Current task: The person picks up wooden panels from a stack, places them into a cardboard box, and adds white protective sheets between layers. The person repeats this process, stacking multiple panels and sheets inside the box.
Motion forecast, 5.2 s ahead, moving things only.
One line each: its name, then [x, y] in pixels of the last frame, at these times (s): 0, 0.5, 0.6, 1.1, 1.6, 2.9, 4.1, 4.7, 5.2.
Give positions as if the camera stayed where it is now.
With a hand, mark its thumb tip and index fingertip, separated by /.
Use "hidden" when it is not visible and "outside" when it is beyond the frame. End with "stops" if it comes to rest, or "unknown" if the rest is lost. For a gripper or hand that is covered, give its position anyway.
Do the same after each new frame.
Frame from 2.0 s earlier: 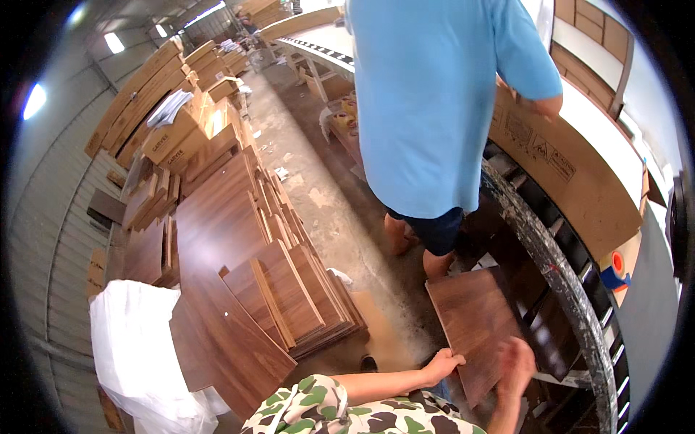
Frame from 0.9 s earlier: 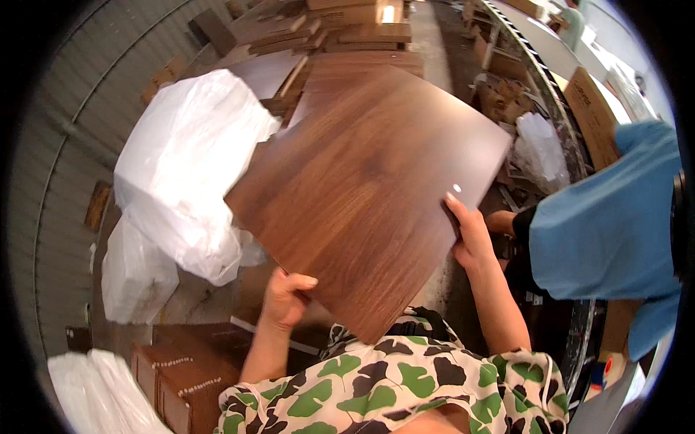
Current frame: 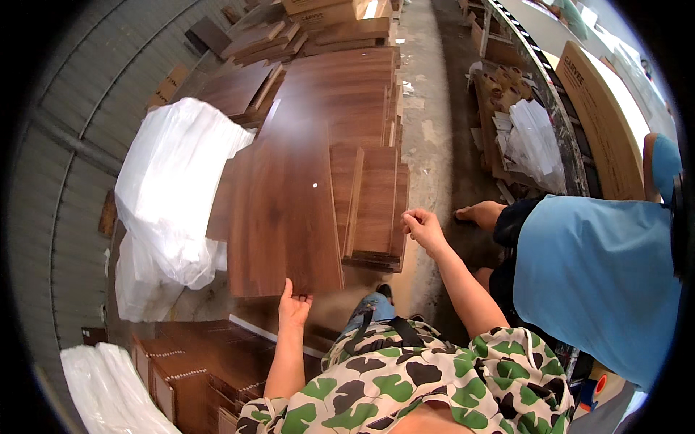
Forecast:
brown wooden panel with white sticker: [342, 68] [342, 68] [342, 68] [342, 68] [345, 70] [330, 62] [289, 209] [275, 214] [264, 233]
left hand: [286, 279]/[294, 277] [286, 287]/[300, 280] [287, 289]/[302, 282] [286, 289]/[299, 297] [276, 295]/[294, 313] [302, 293]/[292, 299] [287, 302]/[297, 289] [276, 284]/[280, 282] [261, 310]/[267, 313]
right hand: [404, 215]/[401, 219] [431, 163]/[430, 167] [426, 140]/[426, 144] [390, 97]/[394, 100] [389, 94]/[395, 98] [368, 68]/[368, 69] [243, 312]/[243, 316] [357, 216]/[362, 214] [381, 128]/[391, 132]

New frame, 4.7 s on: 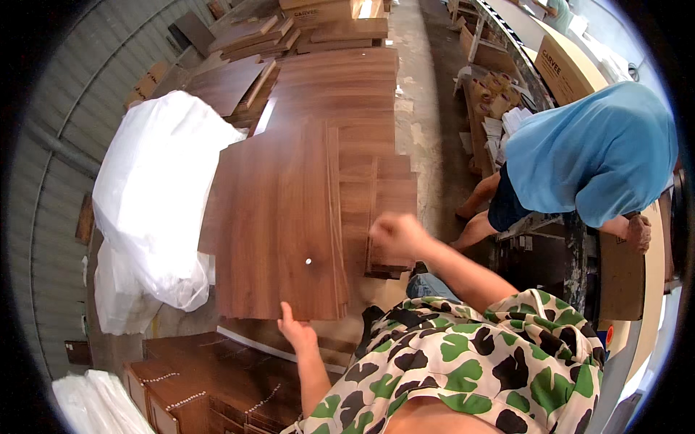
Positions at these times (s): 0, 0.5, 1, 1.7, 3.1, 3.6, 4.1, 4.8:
brown wooden panel with white sticker: [274, 222] [259, 243] [268, 200] stops
plain brown wooden panel: [342, 109] [342, 114] [382, 87] [389, 66] [354, 46] [356, 43] [359, 29] [373, 37]
plain brown wooden panel: hidden hidden hidden [370, 42] [369, 36] outside [356, 28] [361, 60]
left hand: [283, 302]/[284, 299] [268, 331]/[272, 331] [361, 179]/[364, 179] [378, 84]/[375, 91] [371, 56]/[359, 64] [369, 57]/[358, 65] [375, 36]/[363, 46] [390, 48]/[382, 58]
right hand: [376, 230]/[378, 227] [388, 133]/[397, 138] [418, 110]/[416, 112] [434, 89]/[434, 93] [401, 46]/[402, 47] outside [382, 21]/[381, 25] [390, 36]/[393, 39]

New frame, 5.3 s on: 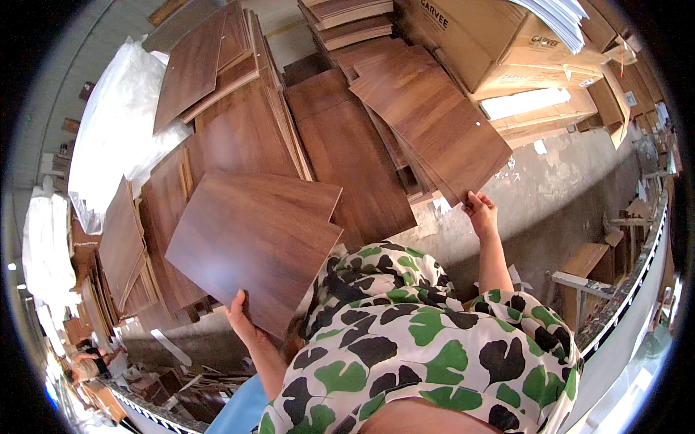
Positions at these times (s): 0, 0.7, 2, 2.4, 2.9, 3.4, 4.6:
brown wooden panel with white sticker: [434, 122] [451, 111] [143, 246] [145, 240] [152, 216] [144, 227] [127, 256]
left hand: [239, 293]/[234, 285] [260, 292]/[253, 285] [150, 308]/[148, 299] [133, 323]/[137, 318] [121, 299]/[124, 299] [119, 273]/[129, 275] [107, 294]/[103, 289]
right hand: [472, 190]/[468, 193] [497, 175]/[489, 170] [156, 261]/[158, 249] [139, 268]/[140, 239] [143, 225]/[151, 207] [146, 206]/[166, 186] [127, 242]/[132, 215]

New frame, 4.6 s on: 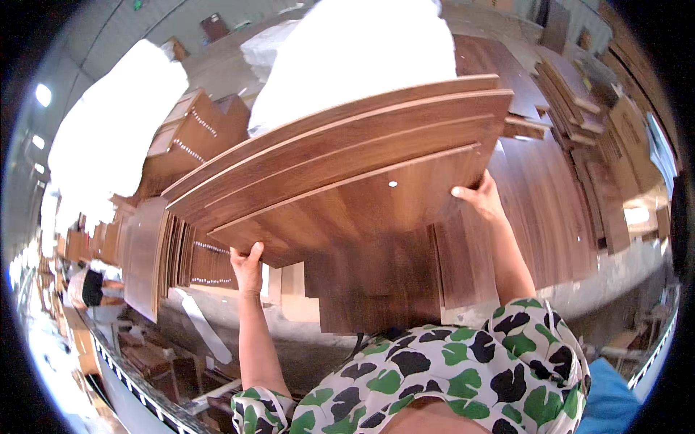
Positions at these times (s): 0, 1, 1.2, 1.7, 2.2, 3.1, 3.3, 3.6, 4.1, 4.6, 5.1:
brown wooden panel with white sticker: [353, 206] [365, 250] [362, 256] [271, 308] [185, 330] [140, 275] [146, 268] [146, 264] [134, 262] stops
left hand: [259, 243]/[245, 231] [294, 251]/[281, 260] [294, 250]/[280, 260] [224, 298]/[226, 296] [159, 332]/[167, 335] [123, 267]/[126, 270] [127, 257]/[128, 259] [131, 255]/[132, 258] [127, 305]/[133, 306] [195, 365]/[199, 368] [165, 352]/[169, 353]
right hand: [452, 189]/[465, 164] [456, 218]/[466, 204] [456, 218]/[466, 205] [402, 292]/[421, 277] [252, 298]/[268, 289] [173, 267]/[185, 257] [179, 262]/[203, 252] [174, 262]/[196, 254] [187, 262]/[202, 258] [143, 253]/[150, 245] [97, 275]/[98, 271]

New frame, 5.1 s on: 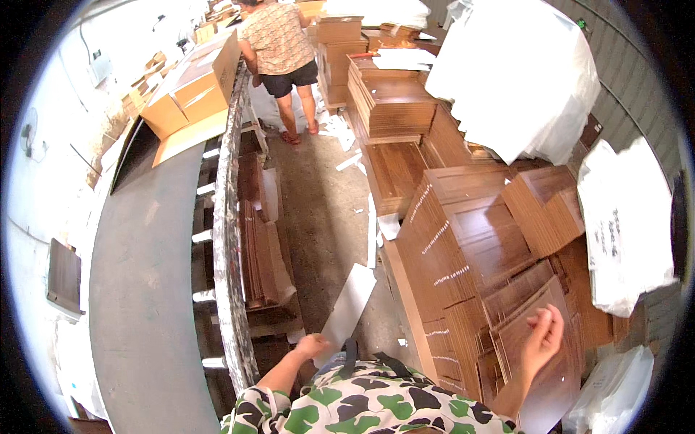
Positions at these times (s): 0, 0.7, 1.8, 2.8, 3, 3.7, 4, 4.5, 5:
narrow grooved wooden panel: [532, 206] [532, 206] [532, 206] [532, 206] [532, 206] [532, 206] [547, 181] [539, 180] [525, 184]
left hand: [329, 345]/[323, 342] [311, 299]/[308, 303] [275, 186]/[273, 188] [293, 181]/[289, 182] [312, 178]/[307, 179] [511, 185]/[510, 170] [515, 178]/[514, 180] [506, 173]/[501, 178] [511, 177]/[501, 176]
right hand: [546, 316]/[546, 308] [399, 161]/[400, 161] [371, 121]/[374, 125] [403, 172]/[406, 177] [455, 192]/[458, 196] [437, 259]/[439, 263] [434, 289]/[437, 293] [444, 267]/[449, 270] [451, 247]/[453, 252]

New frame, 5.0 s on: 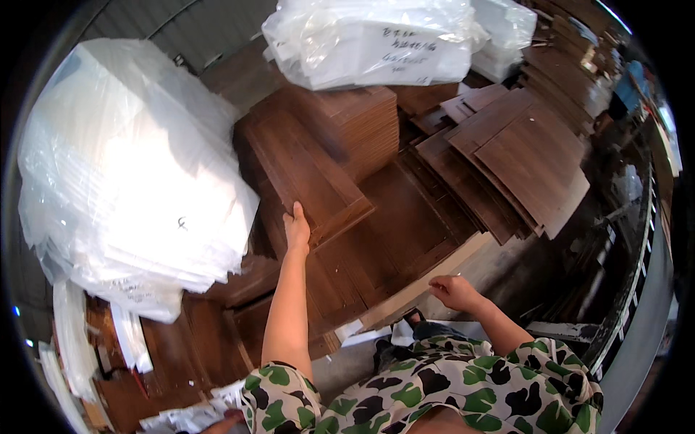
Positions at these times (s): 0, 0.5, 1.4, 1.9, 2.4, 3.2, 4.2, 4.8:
white foam strip: hidden hidden [533, 34] [572, 135] [580, 160] [620, 180] [620, 324] [566, 401]
white foam strip: hidden hidden hidden hidden hidden hidden [536, 63] [559, 360]
left hand: [297, 201]/[287, 212] [284, 254]/[286, 252] [443, 350]/[444, 348] [587, 209]/[575, 197] [584, 159]/[572, 162] [612, 170]/[611, 179] [618, 291]/[613, 305] [583, 325]/[568, 337]
right hand: [433, 290]/[433, 283] [518, 102]/[515, 100] [550, 58]/[552, 44] [599, 168]/[591, 146] [554, 97]/[551, 97] [487, 47]/[487, 39] [543, 70]/[536, 70] [579, 265]/[570, 273]

